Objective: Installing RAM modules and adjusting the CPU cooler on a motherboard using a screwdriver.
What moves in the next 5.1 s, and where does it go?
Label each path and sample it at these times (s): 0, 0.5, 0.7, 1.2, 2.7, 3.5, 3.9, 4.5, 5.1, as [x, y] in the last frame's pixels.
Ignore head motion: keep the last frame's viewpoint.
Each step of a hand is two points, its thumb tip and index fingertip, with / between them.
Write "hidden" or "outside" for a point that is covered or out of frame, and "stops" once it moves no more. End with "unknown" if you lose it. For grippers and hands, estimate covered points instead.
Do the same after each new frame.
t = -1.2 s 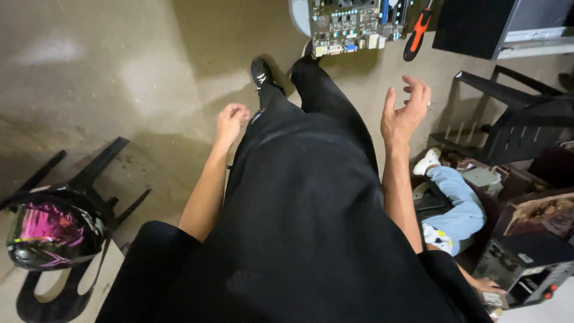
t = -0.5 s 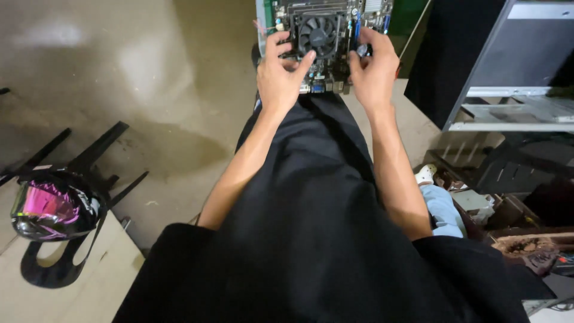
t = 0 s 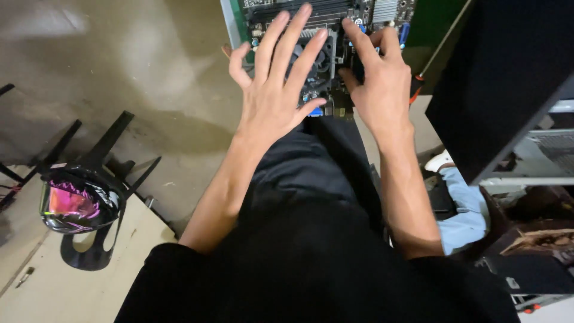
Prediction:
CPU cooler with black fan and aluminium heatsink: [306, 56] [302, 64] [303, 59] [301, 64] [305, 69] [305, 68] [305, 69] [304, 74] [311, 72]
left hand: [323, 99]/[319, 34] [303, 68]/[325, 28] [312, 61]/[324, 31] [308, 46]/[322, 29] [326, 61]/[320, 30] [324, 57]/[320, 30] [329, 62]/[320, 30] [327, 52]/[322, 33] [314, 41]/[326, 34]
right hand: [346, 71]/[349, 22] [348, 67]/[356, 17] [349, 70]/[359, 22] [358, 74]/[358, 19] [339, 63]/[350, 44] [339, 65]/[353, 49] [340, 63]/[348, 51] [334, 65]/[343, 49] [340, 55]/[347, 42]

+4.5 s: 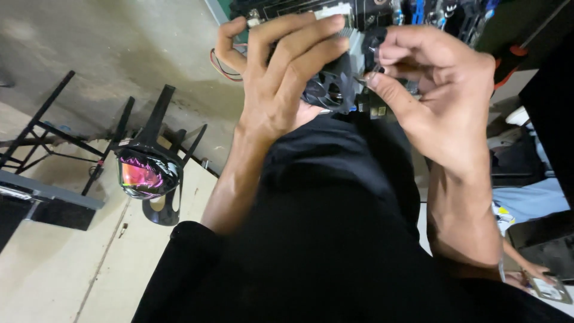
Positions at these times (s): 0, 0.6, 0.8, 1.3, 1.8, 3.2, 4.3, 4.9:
CPU cooler with black fan and aluminium heatsink: [328, 74] [330, 66] [326, 64] [327, 64] [328, 64] [328, 52] [326, 62] [320, 66]
left hand: [353, 60]/[342, 37] [332, 46]/[351, 31] [332, 44]/[350, 33] [335, 47]/[348, 34] [348, 49]/[339, 33] [321, 45]/[278, 20] [327, 60]/[326, 32] [322, 73]/[323, 40]
right hand: [367, 69]/[380, 44] [375, 55]/[386, 33] [375, 59]/[391, 33] [375, 57]/[390, 35] [373, 58]/[385, 34] [394, 41]/outside [365, 94]/[395, 23] [379, 62]/[400, 38]

